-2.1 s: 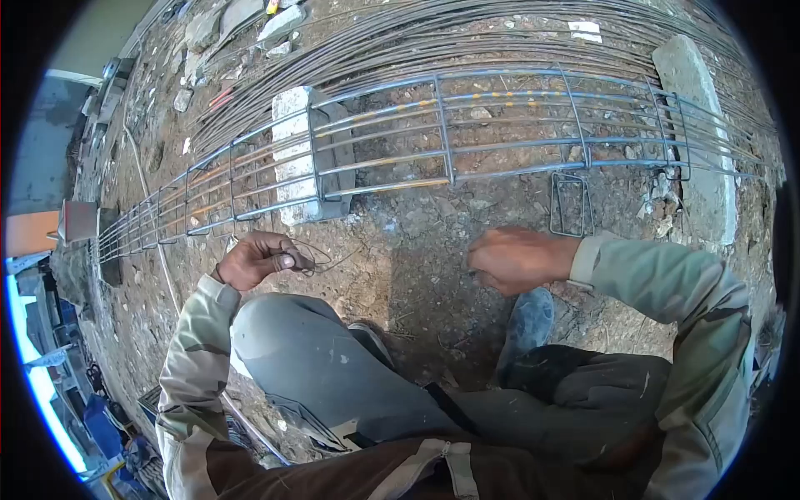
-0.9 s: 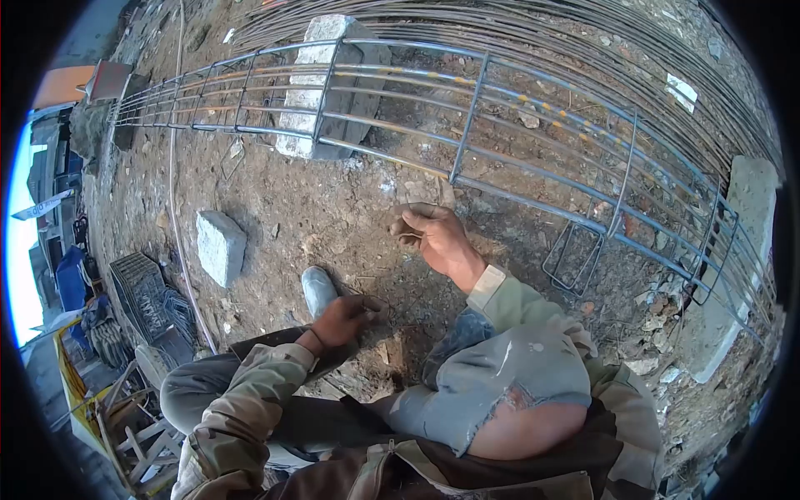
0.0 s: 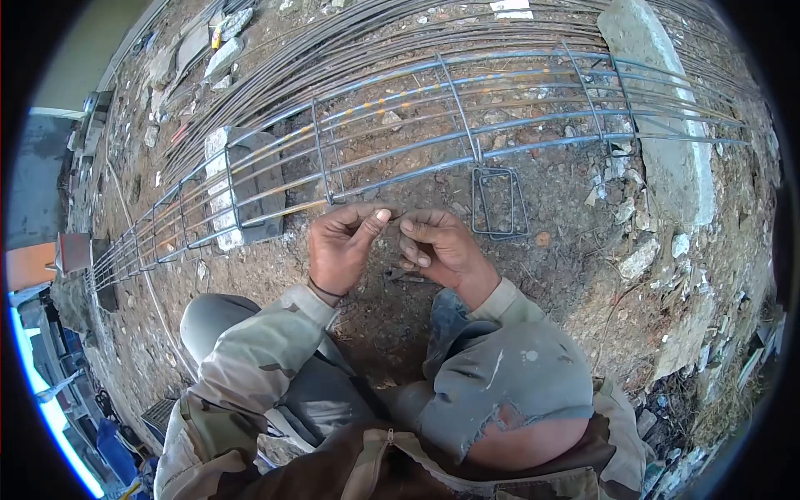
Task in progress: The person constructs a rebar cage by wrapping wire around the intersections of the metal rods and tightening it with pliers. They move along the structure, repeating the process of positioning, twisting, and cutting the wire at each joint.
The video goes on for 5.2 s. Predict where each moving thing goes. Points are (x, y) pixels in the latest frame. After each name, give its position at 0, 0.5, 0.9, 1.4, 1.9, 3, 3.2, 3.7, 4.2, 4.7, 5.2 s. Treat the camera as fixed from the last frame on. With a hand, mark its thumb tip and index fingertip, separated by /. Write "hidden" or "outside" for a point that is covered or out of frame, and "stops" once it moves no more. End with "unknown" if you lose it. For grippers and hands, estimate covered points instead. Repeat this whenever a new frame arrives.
thin tie wire: (394, 221) (376, 223) (357, 229) (379, 225) (338, 175) (325, 154) (321, 155) (322, 153) (320, 152) (304, 152) (323, 147)
left hand: (380, 215)/(389, 203) (362, 206)/(374, 205) (340, 205)/(361, 205) (332, 184)/(321, 161) (283, 162)/(288, 160) (316, 146)/(319, 140) (318, 144)/(312, 140) (323, 143)/(316, 144) (319, 147)/(312, 146) (320, 149)/(309, 136) (334, 151)/(330, 147)
right hand: (411, 222)/(394, 225) (381, 228)/(368, 236) (360, 234)/(353, 239) (381, 222)/(377, 219) (336, 172)/(339, 162) (331, 160)/(335, 159) (328, 155)/(334, 154) (328, 163)/(331, 155) (319, 154)/(323, 144) (284, 138)/(273, 137) (307, 144)/(304, 145)

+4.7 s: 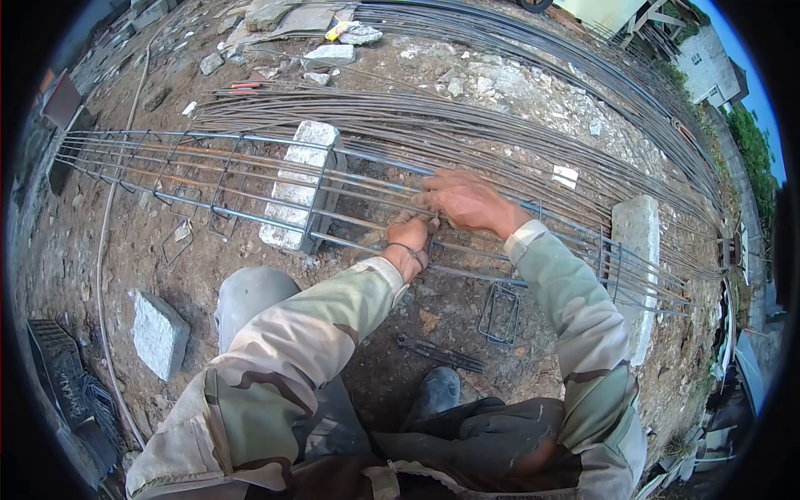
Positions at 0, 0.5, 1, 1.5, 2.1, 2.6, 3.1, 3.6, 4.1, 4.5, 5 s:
metal pliers: (439, 352) (439, 352) (439, 352) (439, 352) (439, 352) (439, 352) (439, 352) (428, 345) (510, 266) (464, 187) (459, 186)
left hand: (432, 218)/(427, 202) (429, 223)/(428, 218) (431, 214)/(430, 207) (432, 215)/(431, 209) (428, 215)/(430, 210) (425, 217)/(424, 215) stops
right hand: (440, 200)/(431, 192) (446, 215)/(441, 212) (461, 210)/(440, 189) (445, 215)/(439, 212) (438, 202)/(446, 199) (439, 204)/(447, 212) (437, 309)/(441, 301) (448, 355)/(444, 339) (551, 256)/(539, 241) (506, 172)/(461, 144) (490, 177)/(447, 159)

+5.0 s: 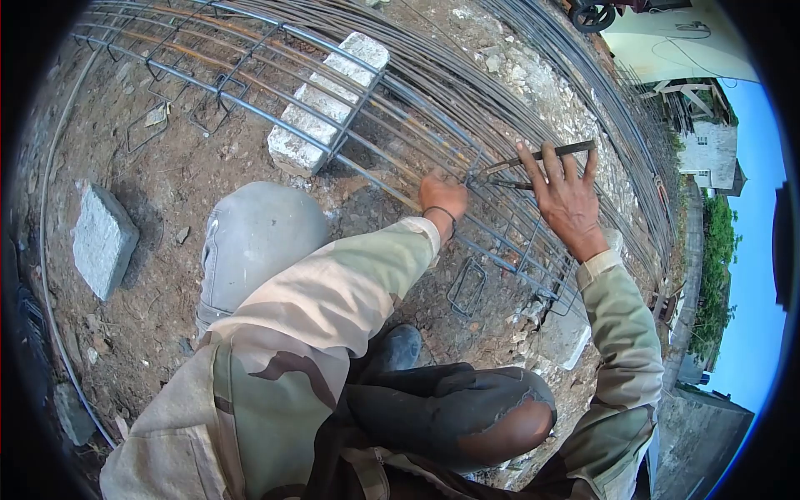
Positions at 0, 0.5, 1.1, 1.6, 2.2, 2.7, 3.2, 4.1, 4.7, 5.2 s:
metal pliers: (520, 170) (518, 169) (510, 197) (513, 194) (500, 160) (499, 162) (507, 171) (501, 173) (503, 161) (504, 180)
left hand: (458, 184)/(450, 175) (458, 185)/(454, 176) (461, 195)/(453, 172) (459, 195)/(452, 171) (465, 199)/(455, 172) (464, 198)/(456, 177) (466, 199)/(454, 180) (461, 194)/(454, 176) (455, 187)/(456, 181) (455, 177)/(461, 170)
right hand: (548, 174)/(524, 143) (545, 166)/(537, 142) (535, 225)/(548, 224) (538, 219)/(552, 215) (541, 169)/(543, 155) (551, 178)/(546, 165) (537, 179)/(556, 182) (532, 188)/(559, 208) (543, 178)/(560, 170) (536, 194)/(546, 194)

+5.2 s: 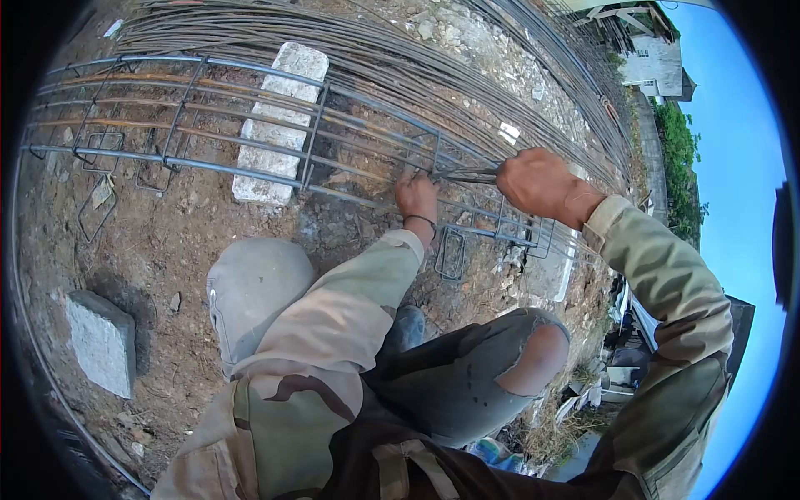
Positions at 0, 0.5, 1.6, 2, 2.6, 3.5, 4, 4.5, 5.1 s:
metal pliers: (478, 175) (433, 290) stops
thin tie wire: (431, 176) (438, 174) (463, 273) (469, 267) (517, 254) (488, 234) (488, 229) (514, 247) (523, 243)
left hand: (423, 169)/(426, 160) (431, 171)/(432, 170) (470, 282)/(460, 259) (454, 304)/(481, 286) (503, 280)/(521, 262) (489, 225)/(493, 219) (480, 231)/(478, 219) (523, 250)/(536, 227) (519, 262)/(535, 244)
right hand: (508, 180)/(517, 176) (452, 296)/(451, 289) (465, 269)/(466, 257) (477, 258)/(475, 254) (527, 253)/(524, 245) (489, 247)/(482, 247) (503, 247)/(503, 242) (500, 241)/(496, 242) (516, 228)/(511, 231)

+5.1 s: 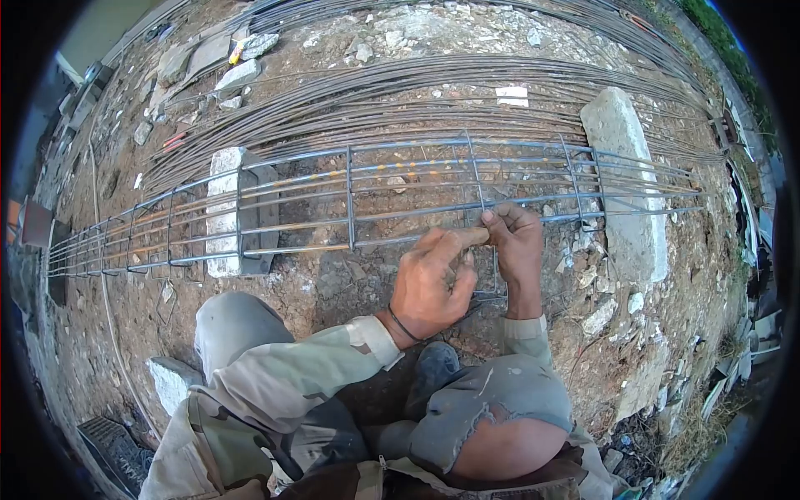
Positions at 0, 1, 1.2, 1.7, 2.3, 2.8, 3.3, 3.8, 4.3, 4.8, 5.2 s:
thin tie wire: (488, 229) (466, 186) (478, 186) (467, 191) (480, 188) (478, 183) (496, 158) (506, 179) (484, 181) (477, 174) (476, 171)
left hand: (463, 263)/(480, 226) (383, 183)/(385, 177) (388, 186)/(390, 177) (393, 188)/(393, 180) (418, 195)/(411, 189) (432, 185)/(431, 169) (471, 199)/(468, 170) (473, 198)/(473, 172) (471, 197)/(479, 173) (464, 193)/(471, 164) (469, 198)/(469, 172)
right hand: (486, 211)/(483, 218) (468, 187)/(465, 179) (486, 189)/(480, 177) (471, 191)/(473, 190) (485, 188)/(486, 191) (479, 188)/(479, 190) (494, 187)/(497, 190) (522, 195)/(512, 169) (473, 295)/(457, 289) (485, 178)/(485, 173) (485, 172)/(486, 173)

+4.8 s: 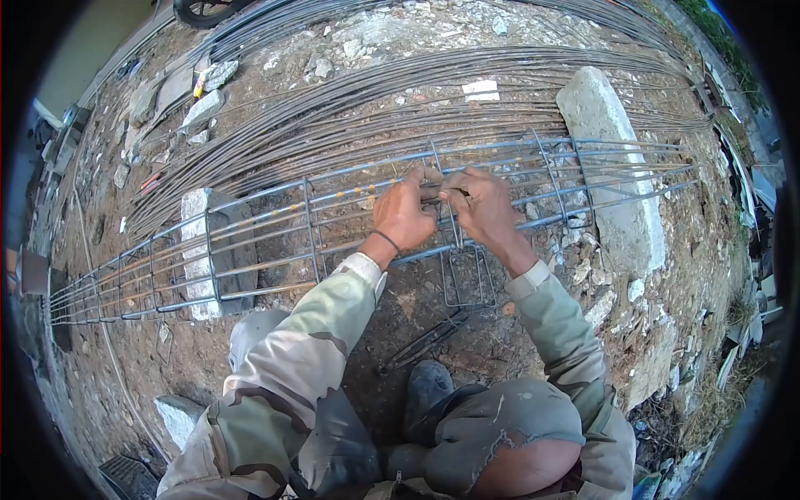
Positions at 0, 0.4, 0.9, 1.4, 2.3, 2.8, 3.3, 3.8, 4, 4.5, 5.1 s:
thin tie wire: (440, 189) (439, 185) (469, 179) (462, 194) (449, 185) (444, 193) (447, 191) (447, 186) (446, 190) (438, 185) (425, 194)
left hand: (428, 211)/(433, 178) (436, 215)/(432, 188) (445, 213)/(453, 198) (440, 198)/(444, 190) (441, 195)/(444, 184) (430, 202)/(436, 187) (428, 208)/(432, 202) (428, 208)/(431, 202) (432, 196)/(435, 190) (432, 195)/(433, 184) (418, 221)/(404, 176)
right hand: (449, 192)/(448, 187) (448, 185)/(450, 186) (454, 188)/(456, 188) (470, 213)/(467, 206) (458, 208)/(458, 188) (458, 203)/(463, 196) (459, 199)/(454, 190) (464, 184)/(465, 176) (458, 200)/(458, 194) (453, 205)/(445, 194) (447, 193)/(443, 186)

